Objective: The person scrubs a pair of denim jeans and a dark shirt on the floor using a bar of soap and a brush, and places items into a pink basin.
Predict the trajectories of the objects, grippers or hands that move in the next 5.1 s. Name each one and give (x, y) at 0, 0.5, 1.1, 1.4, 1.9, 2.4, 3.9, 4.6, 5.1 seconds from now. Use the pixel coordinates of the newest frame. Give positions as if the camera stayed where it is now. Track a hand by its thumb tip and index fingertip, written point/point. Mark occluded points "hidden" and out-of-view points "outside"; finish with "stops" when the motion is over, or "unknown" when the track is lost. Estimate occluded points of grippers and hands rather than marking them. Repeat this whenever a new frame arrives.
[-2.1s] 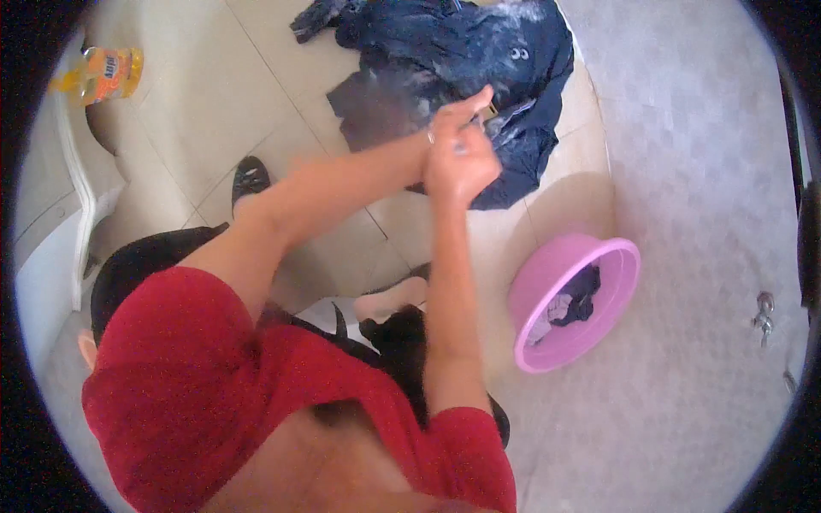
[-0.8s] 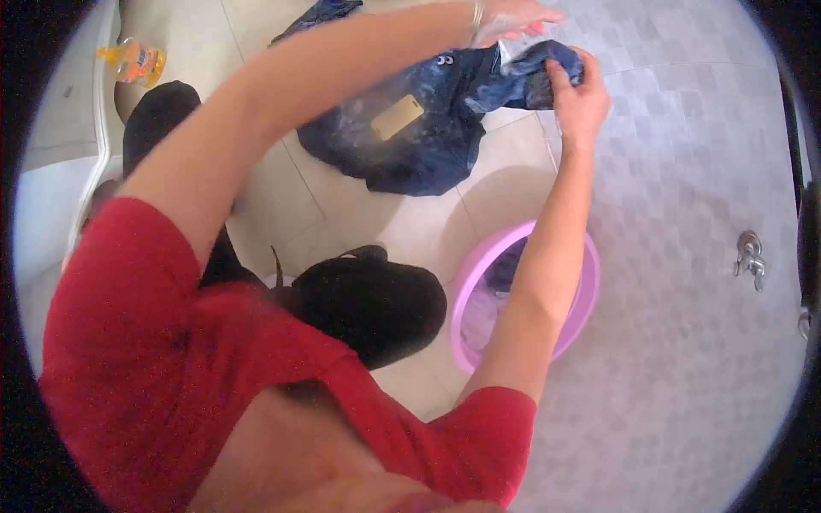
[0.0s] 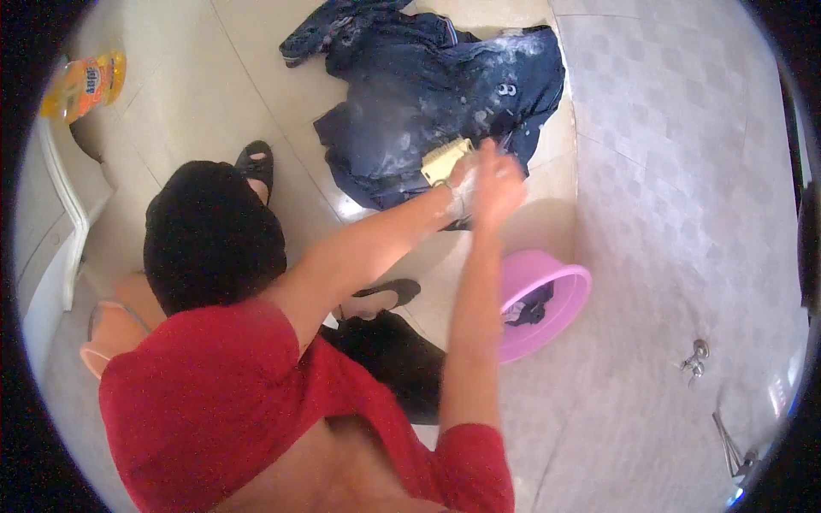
dark navy shirt: (436, 103) (431, 105) (440, 110) (443, 113) (428, 105) (438, 108) (440, 124) (446, 122) (446, 113)
left hand: (498, 141)/(501, 163) (476, 155)/(477, 176) (510, 152)/(529, 167) (504, 152)/(520, 164) (475, 141)/(489, 157) (479, 160)/(490, 173) (477, 77)/(506, 96) (446, 102)/(472, 106) (473, 102)/(511, 115)
right hand: (489, 144)/(490, 165) (474, 158)/(469, 179) (532, 186)/(537, 176) (506, 189)/(514, 175) (451, 166)/(466, 178) (487, 149)/(487, 166) (562, 275)/(560, 267) (413, 292)/(408, 294) (588, 251)/(597, 244)

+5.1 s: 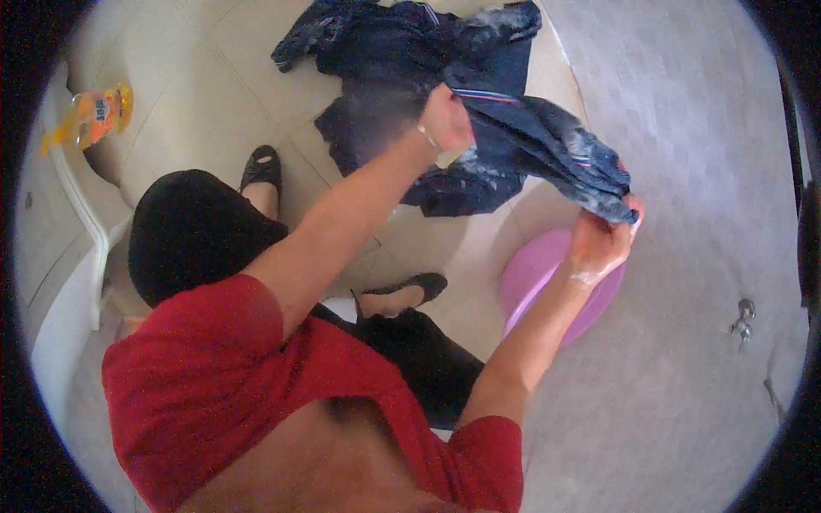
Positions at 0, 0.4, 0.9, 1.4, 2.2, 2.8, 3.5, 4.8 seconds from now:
dark navy shirt: (436, 87) (417, 86) (439, 101) (431, 92) (473, 115) (446, 116) (431, 109) (462, 139)
left hand: (466, 77)/(506, 83) (477, 112)/(494, 121) (521, 135)/(522, 137) outside (561, 54)/(559, 58) (500, 130)/(498, 144) (500, 132)/(496, 150) (641, 155)/(639, 122)
right hand: (609, 206)/(618, 197) (442, 146)/(447, 141) (539, 116)/(535, 138) (511, 127)/(514, 134) (585, 108)/(592, 99) (508, 115)/(500, 130) (516, 127)/(509, 138) (645, 232)/(629, 223)

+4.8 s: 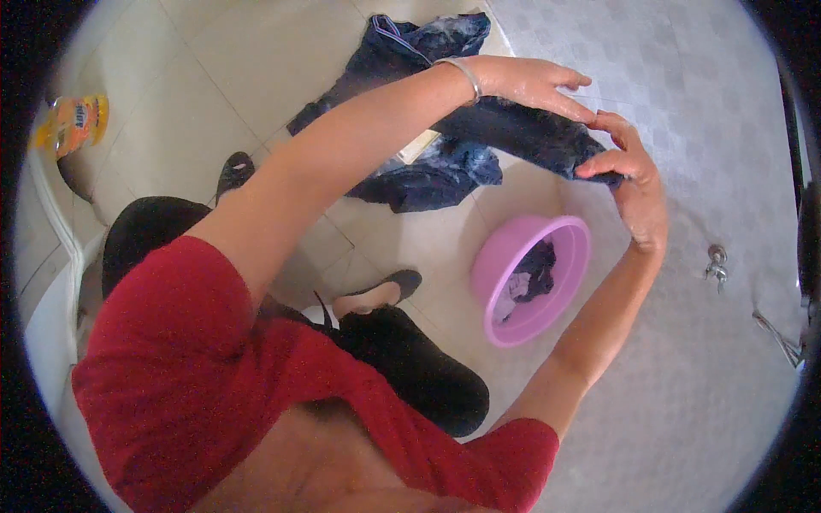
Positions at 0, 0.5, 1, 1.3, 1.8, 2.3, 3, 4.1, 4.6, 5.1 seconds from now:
dark navy shirt: (430, 122) (447, 134) (430, 127) (441, 130) (405, 101) (396, 95) (392, 95) (389, 92) (375, 79) (375, 79)
left hand: (588, 115)/(583, 93) (568, 108)/(564, 110) (469, 104)/(484, 92) (408, 62)/(413, 48) (298, 10)/(296, 8) (337, 83)/(349, 70) (325, 89)/(342, 81) (292, 96)/(306, 83) (329, 68)/(354, 42) (328, 73)/(353, 45)
right hand: (603, 179)/(587, 170) (603, 168)/(594, 153) (623, 177)/(627, 165) (631, 203)/(630, 194) (524, 81)/(527, 83) (466, 94)/(472, 81) (448, 93)/(440, 72) (469, 84)/(462, 73) (416, 55)/(431, 39) outside

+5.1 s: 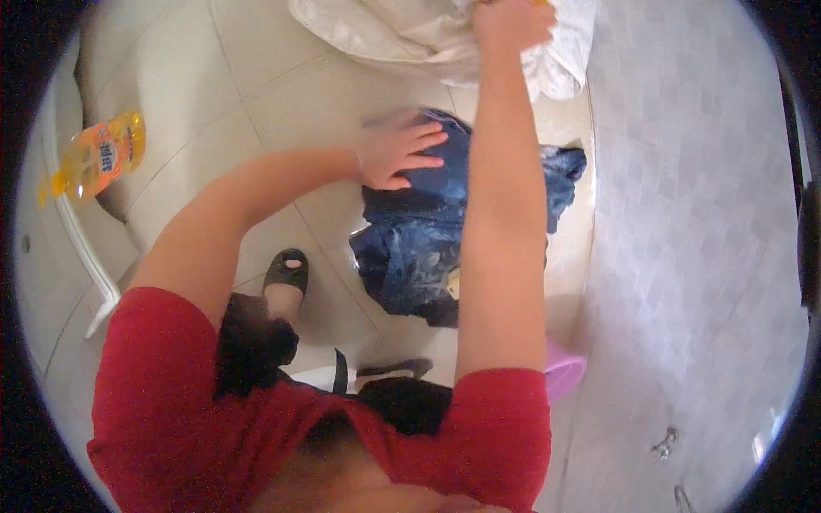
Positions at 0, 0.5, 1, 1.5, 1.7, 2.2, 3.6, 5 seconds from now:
yellow-orange bar of soap: (541, 5) (551, 80) (552, 159) (513, 170) (430, 179) (464, 145) (418, 191) (441, 205)
left hand: (405, 182)/(440, 160) (400, 183)/(438, 161) (397, 177)/(438, 158) (349, 242)/(393, 214) (348, 243)/(390, 213) (344, 252)/(384, 214) (334, 245)/(376, 209) (334, 246)/(374, 213)
right hand: (496, 2)/outside outside (567, 144)/(590, 137) (496, 154)/(508, 153) (443, 159)/(452, 157) (439, 139)/(443, 135) (436, 169)/(441, 171) (448, 187)/(453, 188)

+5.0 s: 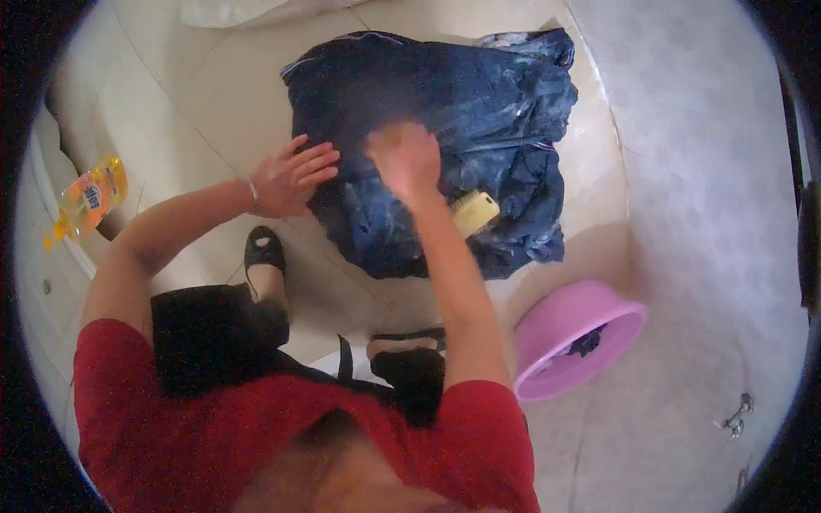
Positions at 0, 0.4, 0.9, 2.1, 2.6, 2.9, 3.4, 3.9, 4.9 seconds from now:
pale yellow scrub brush: (473, 213) (473, 213) (472, 213) (518, 94) (490, 66) (473, 51) (445, 28) (457, 66) (476, 140)
yellow-orange bar of soap: (391, 136) (388, 177) (387, 223) stops
left hand: (303, 215)/(332, 169) (307, 212)/(336, 166) (349, 207)/(386, 171) (342, 233)/(365, 188) (339, 232)/(360, 186) (337, 231)/(359, 185) (343, 234)/(365, 187) (332, 228)/(356, 186) (472, 38)/(472, 29)
right hand: (406, 117)/(416, 118) (368, 181)/(378, 152) (459, 204)/(499, 190) (480, 105)/(495, 95) (414, 104)/(432, 104) (416, 84)/(428, 83) (413, 57)/(420, 51) (396, 107)/(404, 103) (514, 109)/(488, 104)

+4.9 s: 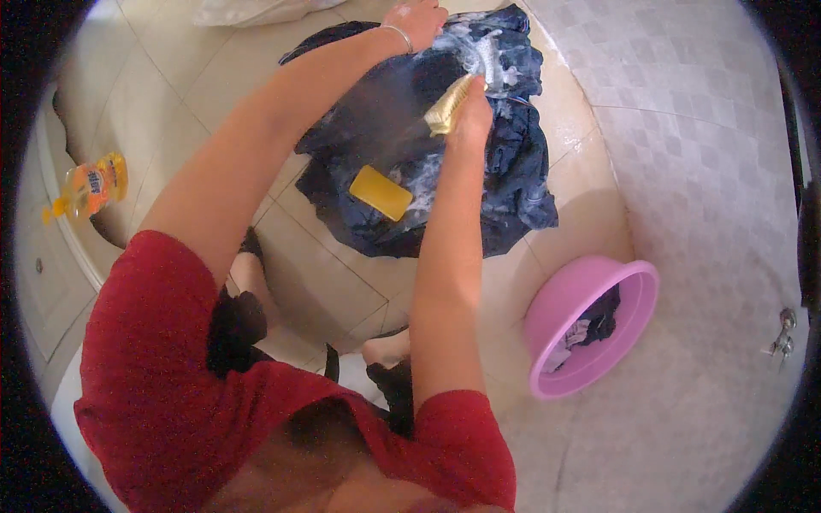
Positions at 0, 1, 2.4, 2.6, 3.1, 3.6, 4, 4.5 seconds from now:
dark navy shirt: (423, 135) (416, 115) (416, 115) (416, 115) (410, 136) (397, 135) (416, 140) (423, 136)
pale yellow scrub brush: (449, 104) (481, 47) (386, 115) (481, 47) (431, 73) (474, 49) (505, 116) (468, 35)
left hand: (436, 29)/(436, 22) (363, 180)/(382, 135) (348, 175)/(369, 144) (360, 155)/(379, 131) (338, 84)/(346, 61) (330, 90)/(340, 72) (357, 166)/(376, 143) (343, 196)/(335, 188)
right hand: (481, 80)/(459, 84) (456, 46)/(472, 29) (415, 72)/(439, 75) (461, 49)/(476, 30) (435, 84)/(423, 66) (484, 66)/(475, 39) (489, 106)/(493, 81) (441, 43)/(454, 32)

